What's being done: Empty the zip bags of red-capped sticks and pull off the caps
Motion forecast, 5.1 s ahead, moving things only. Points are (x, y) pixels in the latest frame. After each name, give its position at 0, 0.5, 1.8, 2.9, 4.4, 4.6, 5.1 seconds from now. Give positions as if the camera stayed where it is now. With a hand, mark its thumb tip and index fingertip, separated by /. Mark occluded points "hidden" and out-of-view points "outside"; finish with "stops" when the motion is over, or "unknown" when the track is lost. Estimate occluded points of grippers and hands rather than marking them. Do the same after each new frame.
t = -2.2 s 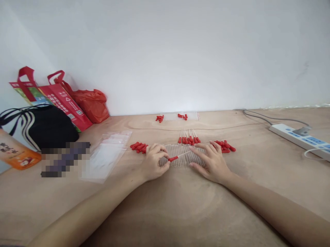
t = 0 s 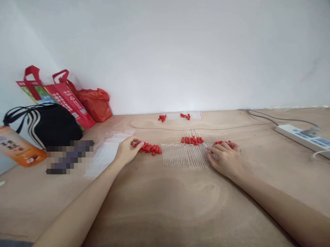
red cap: (183, 140) (183, 140) (180, 162) (181, 168) (139, 143) (138, 144) hidden
clear stick: (184, 134) (184, 134) (189, 162) (189, 167) (205, 153) hidden hidden
left hand: (143, 143)/(140, 143) (167, 140)/(166, 141) (179, 163)/(176, 163) (181, 168)/(178, 169) (146, 142)/(144, 142) (144, 140)/(143, 141) (184, 137)/(180, 139)
right hand: (210, 151)/(208, 151) (206, 153)/(206, 152) (193, 163)/(191, 160) (193, 168)/(193, 167) (202, 156)/(202, 150) (201, 159)/(201, 151) (205, 155)/(201, 152)

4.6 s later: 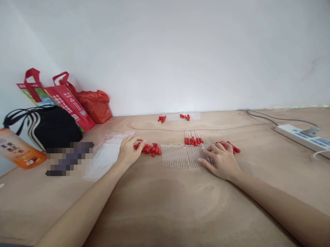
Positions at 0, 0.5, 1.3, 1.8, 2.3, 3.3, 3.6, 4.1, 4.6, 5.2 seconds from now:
red cap: (186, 141) (186, 141) (175, 143) (177, 160) (178, 163) (151, 140) (145, 141) hidden hidden hidden
clear stick: (186, 134) (186, 134) (184, 139) (186, 161) (186, 164) (200, 152) (198, 155) hidden hidden hidden
red cap: (188, 142) (188, 142) (188, 142) (188, 142) (188, 142) (188, 142) (188, 142) (188, 142) (184, 149) (178, 157)
clear stick: hidden hidden (185, 134) (185, 134) (185, 134) (185, 134) (185, 134) (185, 134) (186, 133) (187, 155)
left hand: (144, 141)/(143, 142) (184, 138)/(180, 140) (174, 144)/(173, 146) (178, 162)/(179, 157) (177, 164)/(177, 164) (150, 143)/(153, 137) (146, 141)/(145, 141) (161, 142)/(159, 143) (186, 137)/(180, 140) (177, 156)/(176, 156)
right hand: (201, 160)/(201, 152) (205, 155)/(201, 152) (202, 154)/(204, 140) (190, 161)/(189, 160) (192, 164)/(191, 164) (202, 152)/(198, 150) (196, 157)/(195, 153) (194, 159)/(193, 150) (197, 154)/(194, 148) (189, 158)/(186, 152)

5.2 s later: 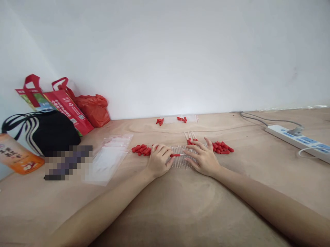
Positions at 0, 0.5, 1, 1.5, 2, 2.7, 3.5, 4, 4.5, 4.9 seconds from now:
red cap: (175, 156) (179, 157) (179, 159) (178, 159) (155, 140) hidden hidden hidden hidden hidden
clear stick: (184, 155) (185, 157) (185, 159) (185, 159) (194, 148) hidden hidden hidden hidden hidden
red cap: (188, 142) (188, 142) (188, 142) (188, 142) (188, 142) (188, 142) (181, 137) (177, 159) stops
clear stick: (187, 135) (187, 135) (187, 135) (187, 135) (187, 135) (187, 135) (186, 133) (186, 158) stops
left hand: (174, 156)/(173, 157) (180, 157)/(183, 154) (177, 158)/(181, 158) (176, 159)/(180, 160) (154, 144)/(157, 139) (161, 144)/(158, 146) (182, 139)/(178, 143) (176, 160)/(173, 159) (181, 159)/(182, 155) (178, 160)/(178, 161)
right hand: (186, 158)/(183, 152) (188, 157)/(185, 156) (189, 158)/(187, 159) (190, 159)/(187, 159) (196, 149)/(192, 147) (185, 161)/(187, 155) (200, 145)/(199, 147) (187, 159)/(186, 155) (187, 160)/(185, 158) (188, 161)/(188, 160)

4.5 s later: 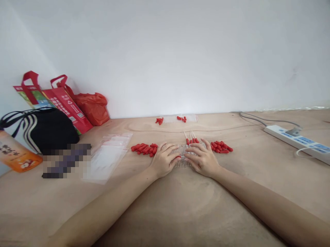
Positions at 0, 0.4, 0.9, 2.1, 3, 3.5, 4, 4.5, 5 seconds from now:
red cap: (178, 158) (178, 159) (178, 160) (145, 143) hidden hidden hidden hidden hidden
clear stick: (184, 158) (184, 159) (185, 160) (189, 152) hidden hidden hidden hidden hidden
red cap: (188, 141) (188, 141) (188, 141) (188, 141) (188, 142) (174, 137) (178, 158) (178, 161) (178, 161)
clear stick: (185, 135) (185, 135) (185, 135) (185, 135) (185, 134) (180, 133) (184, 158) (184, 161) (184, 161)
left hand: (180, 158)/(182, 154) (178, 159)/(178, 160) (178, 159)/(179, 162) (151, 144)/(147, 143) (192, 139)/(184, 141) (176, 139)/(174, 140) (179, 158)/(178, 157) (178, 161)/(179, 161) (177, 160)/(179, 162)
right hand: (186, 159)/(184, 157) (187, 161)/(187, 159) (187, 161)/(187, 161) (187, 153)/(185, 150) (202, 144)/(203, 149) (198, 147)/(198, 144) (186, 158)/(184, 156) (188, 161)/(186, 159) (188, 161)/(187, 160)

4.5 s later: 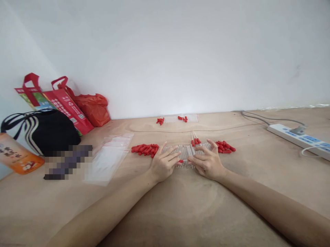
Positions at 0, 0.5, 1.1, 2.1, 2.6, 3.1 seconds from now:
red cap: (180, 161) (180, 162) (148, 140) hidden hidden hidden
clear stick: (187, 161) (187, 162) (204, 149) hidden hidden hidden
red cap: (193, 143) (193, 143) (193, 143) (193, 143) (180, 145) (166, 147)
clear stick: (192, 136) (192, 136) (192, 136) (192, 136) (186, 130) (177, 146)
left hand: (181, 161)/(181, 161) (179, 160)/(181, 162) (148, 141)/(150, 135) (188, 141)/(183, 143) (187, 137)/(184, 137) (165, 147)/(167, 146)
right hand: (191, 161)/(188, 159) (191, 161)/(190, 160) (206, 147)/(203, 147) (207, 144)/(208, 152) (199, 176)/(194, 146) (196, 166)/(194, 143)

